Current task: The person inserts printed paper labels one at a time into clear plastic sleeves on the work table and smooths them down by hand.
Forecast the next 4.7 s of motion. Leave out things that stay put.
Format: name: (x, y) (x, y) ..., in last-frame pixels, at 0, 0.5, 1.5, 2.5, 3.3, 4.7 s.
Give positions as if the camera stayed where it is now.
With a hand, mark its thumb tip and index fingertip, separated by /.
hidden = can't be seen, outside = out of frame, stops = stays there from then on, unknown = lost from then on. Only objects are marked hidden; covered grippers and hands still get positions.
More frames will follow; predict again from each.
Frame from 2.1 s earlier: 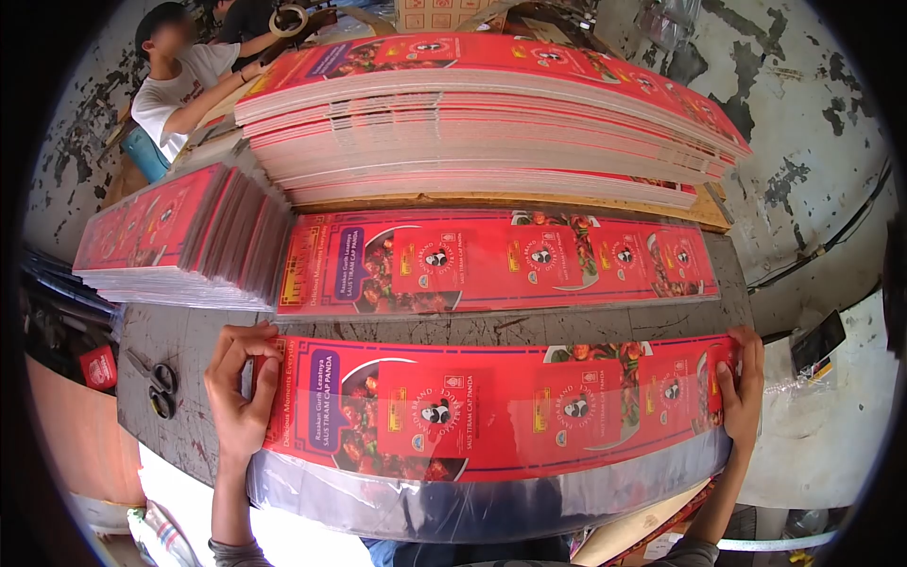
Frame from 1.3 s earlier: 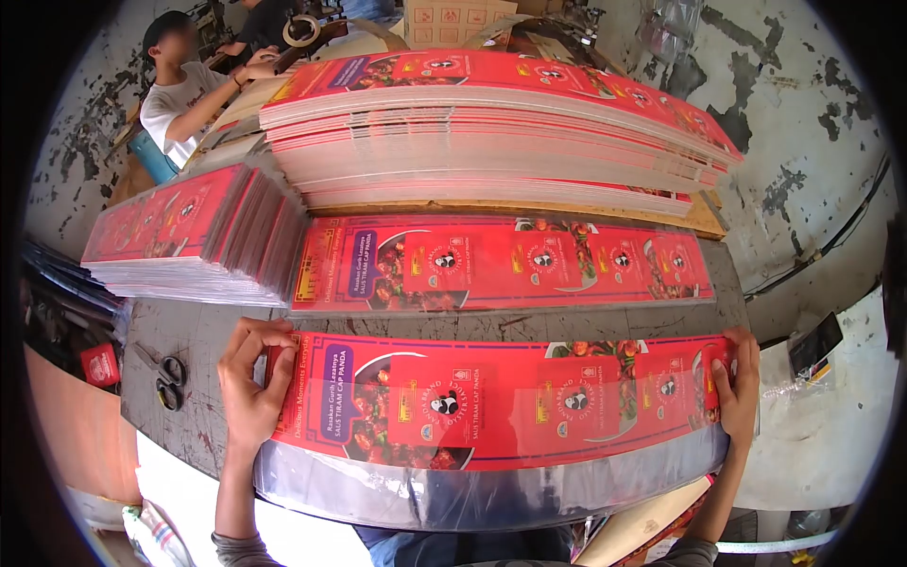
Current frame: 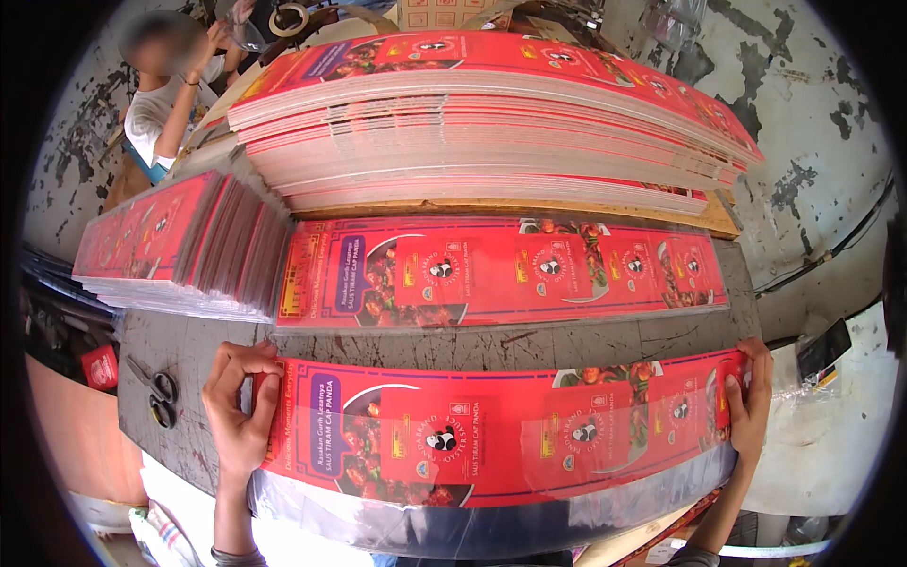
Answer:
left hand: (268, 381)/(271, 372) (266, 381)/(270, 372) (269, 381)/(272, 372) (268, 377)/(272, 368) (263, 371)/(262, 348) (266, 374)/(272, 367)

